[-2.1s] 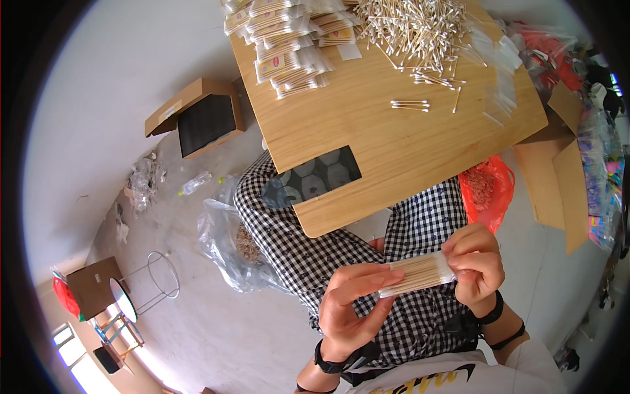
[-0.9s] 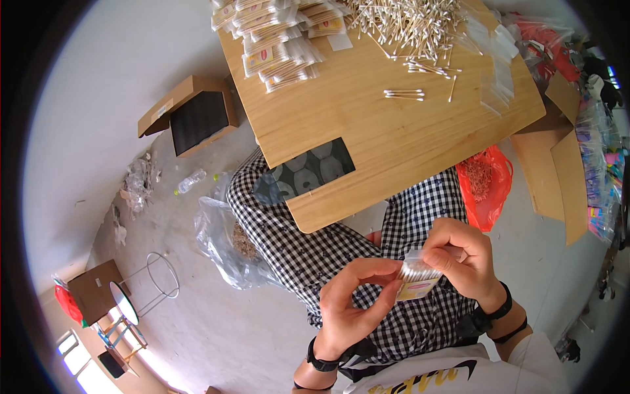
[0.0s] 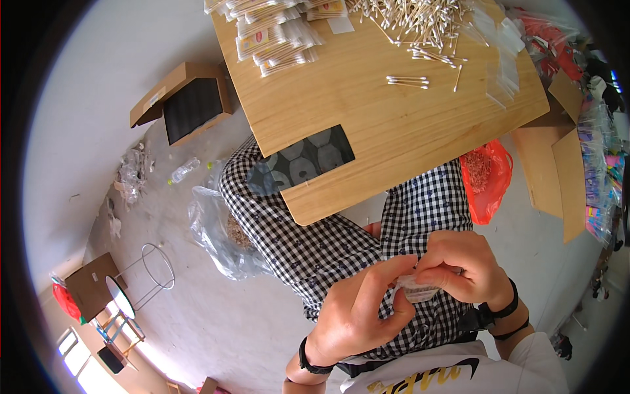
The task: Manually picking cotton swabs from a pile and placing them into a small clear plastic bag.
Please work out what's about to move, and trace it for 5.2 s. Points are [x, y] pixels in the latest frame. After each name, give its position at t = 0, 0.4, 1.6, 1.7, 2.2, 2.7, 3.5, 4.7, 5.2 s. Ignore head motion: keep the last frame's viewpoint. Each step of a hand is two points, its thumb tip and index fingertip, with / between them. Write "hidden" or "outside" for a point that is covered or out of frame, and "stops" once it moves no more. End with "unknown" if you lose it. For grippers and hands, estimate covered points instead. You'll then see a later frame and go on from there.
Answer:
clear bag of cotton swabs with yellow label: [417, 287] [425, 293] [422, 301] [422, 303] [424, 299] [421, 288] [428, 271] [421, 302] [423, 311]
left hand: [401, 289]/[404, 256] [407, 294]/[403, 254] [409, 297]/[405, 262] [410, 297]/[406, 262] [414, 297]/[411, 267] [410, 287]/[407, 257] [413, 279]/[410, 267] [412, 309]/[413, 290] [412, 320]/[412, 305]
right hand: [417, 280]/[420, 276] [424, 275]/[428, 271] [428, 277]/[432, 273] stops

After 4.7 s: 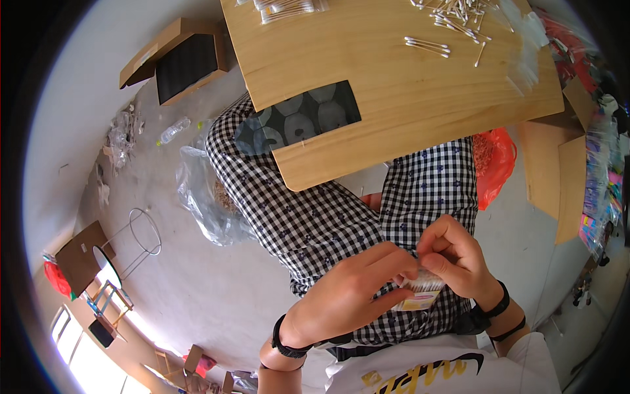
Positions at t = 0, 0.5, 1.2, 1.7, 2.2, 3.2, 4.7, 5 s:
clear bag of cotton swabs with yellow label: [419, 290] [419, 297] [427, 292] [436, 281] [420, 263] [429, 258] [445, 257] [444, 255]
left hand: [409, 296]/[412, 276] [406, 306]/[408, 290] [404, 303]/[412, 283] [414, 295]/[420, 272] [400, 277]/[405, 257] [386, 258]/[394, 250] [393, 280]/[403, 255] [422, 306]/[425, 258]
right hand: [423, 260]/[420, 247] [419, 273]/[417, 264] [435, 256]/[436, 249] [461, 243]/[466, 232] [456, 256]/[458, 235] [452, 265]/[465, 256] [482, 238]/[477, 230] [476, 215]/[467, 214]

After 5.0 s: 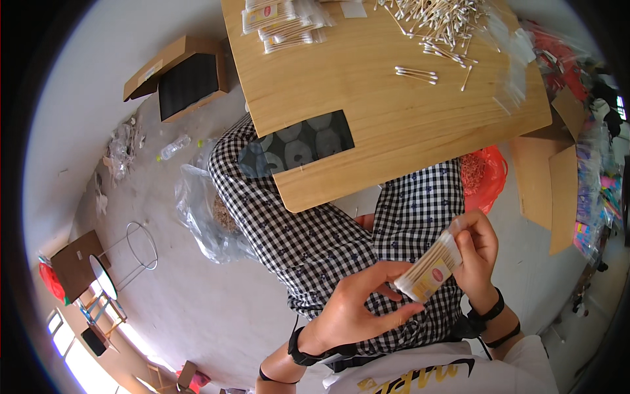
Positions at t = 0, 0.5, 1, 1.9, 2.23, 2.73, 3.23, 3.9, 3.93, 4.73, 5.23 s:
clear bag of cotton swabs with yellow label: [431, 268] [433, 299] [404, 234] [396, 268] [391, 264] [393, 250] [384, 262] [382, 261] [382, 261] [391, 262] [389, 261]
left hand: [412, 316]/[413, 272] [398, 282]/[413, 263] [379, 271]/[377, 263] [351, 276]/[359, 271] [354, 287]/[360, 286] [358, 302]/[323, 272] [386, 296]/[389, 289] [374, 295]/[381, 287] [373, 295]/[380, 287] [377, 285]/[373, 284] [375, 284]/[372, 282]
right hand: [461, 231]/[452, 230] [407, 255]/[395, 259] [443, 216]/[422, 200] [418, 287]/[419, 268] [416, 271]/[420, 224] [399, 260]/[404, 206] [409, 259]/[392, 215] [415, 244]/[404, 222] [415, 244]/[404, 222] [418, 244]/[419, 223] [416, 244]/[419, 227]

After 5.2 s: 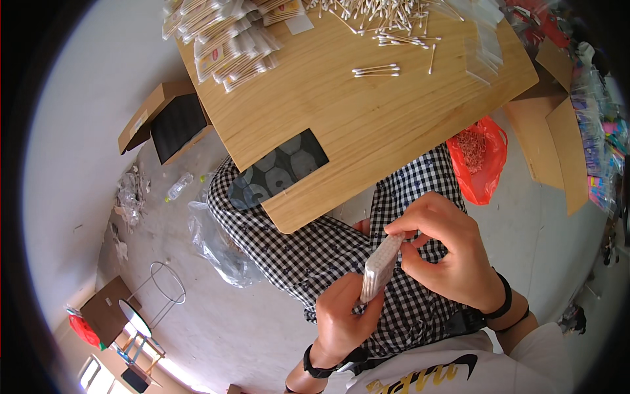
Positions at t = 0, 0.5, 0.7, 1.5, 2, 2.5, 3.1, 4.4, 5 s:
clear bag of cotton swabs with yellow label: [381, 267] [382, 266] [382, 267] [384, 268] [388, 268] [383, 276] [365, 268] [405, 263] [417, 276]
right hand: [402, 247]/[398, 232] [408, 244]/[397, 230] [408, 244]/[399, 231] [402, 248]/[406, 235] [404, 247]/[407, 234] [414, 258]/[401, 241] [384, 275]/[379, 246] [431, 251]/[440, 238] [448, 261]/[458, 244]

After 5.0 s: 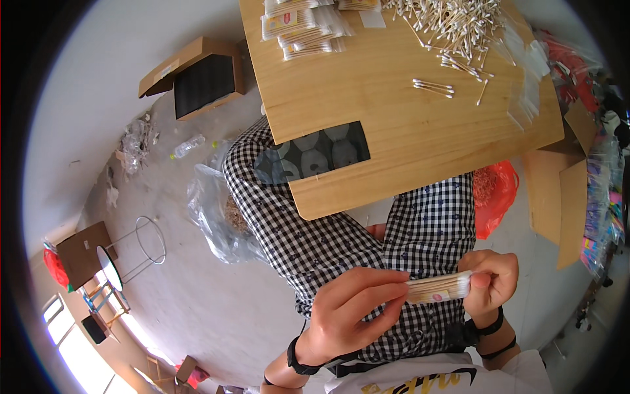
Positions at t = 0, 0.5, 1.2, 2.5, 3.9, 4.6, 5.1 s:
clear bag of cotton swabs with yellow label: [436, 288] [426, 287] [425, 286] [426, 284] [434, 285] [438, 293] [436, 318]
left hand: [399, 297]/[401, 287] [392, 289]/[398, 280] [392, 290]/[400, 281] [384, 285]/[387, 277] [392, 305]/[401, 280] [403, 305]/[400, 291] [404, 318]/[400, 309]
right hand: [465, 279]/[475, 266] [443, 283]/[459, 272] [441, 267]/[454, 266] [446, 255]/[455, 258] [466, 258]/[472, 256] [468, 284]/[479, 273] [445, 367]/[470, 345]

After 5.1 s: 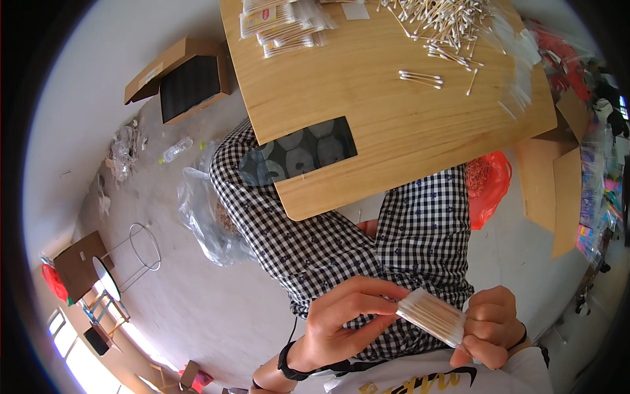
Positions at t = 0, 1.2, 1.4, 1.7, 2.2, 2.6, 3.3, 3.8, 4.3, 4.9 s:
clear bag of cotton swabs with yellow label: [432, 317] [435, 291] [440, 284] [439, 281] [434, 275] [435, 277] [432, 290] [441, 276] [439, 274] [438, 281]
left hand: [399, 318]/[394, 310] [388, 299]/[392, 286] [399, 297]/[394, 276] [403, 284]/[395, 269] [396, 262]/[397, 265] [393, 261]/[399, 266] [393, 276]/[399, 272] [402, 272]/[402, 270] [403, 286]/[401, 270] [401, 296]/[396, 283]
right hand: [444, 366]/[468, 343] [472, 249]/[468, 255] [486, 268]/[485, 262] [467, 293]/[479, 282] [449, 295]/[473, 277] [447, 307]/[467, 290] [433, 334]/[462, 309] [464, 292]/[474, 281] [475, 237]/[472, 244] [468, 273]/[478, 256]

